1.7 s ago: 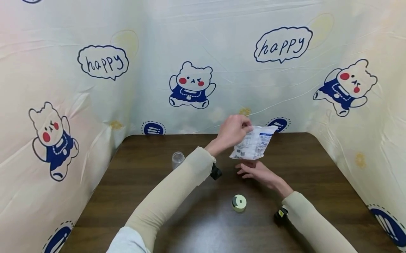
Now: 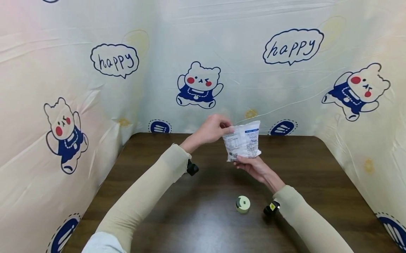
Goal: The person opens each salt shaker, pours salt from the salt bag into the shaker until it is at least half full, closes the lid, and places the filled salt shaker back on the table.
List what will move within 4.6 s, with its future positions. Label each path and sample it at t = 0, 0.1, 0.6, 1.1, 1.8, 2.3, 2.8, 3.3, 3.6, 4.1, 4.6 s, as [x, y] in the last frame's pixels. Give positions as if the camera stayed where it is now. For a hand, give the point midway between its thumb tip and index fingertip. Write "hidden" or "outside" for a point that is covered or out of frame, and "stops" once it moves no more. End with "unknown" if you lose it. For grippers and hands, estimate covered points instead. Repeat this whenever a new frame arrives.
white and blue salt bag: [242, 141] [241, 141] [234, 140] [227, 138] [215, 139] [209, 140] [205, 141] [203, 141] stops
left hand: [228, 132] [227, 131] [217, 130] [208, 130] [193, 134] [186, 138] [181, 141] [178, 143] [178, 144] stops
right hand: [231, 154] [229, 153] [223, 152] [218, 150] [209, 150] [205, 151] [202, 152] [202, 151] [202, 151] [201, 148] [202, 147]

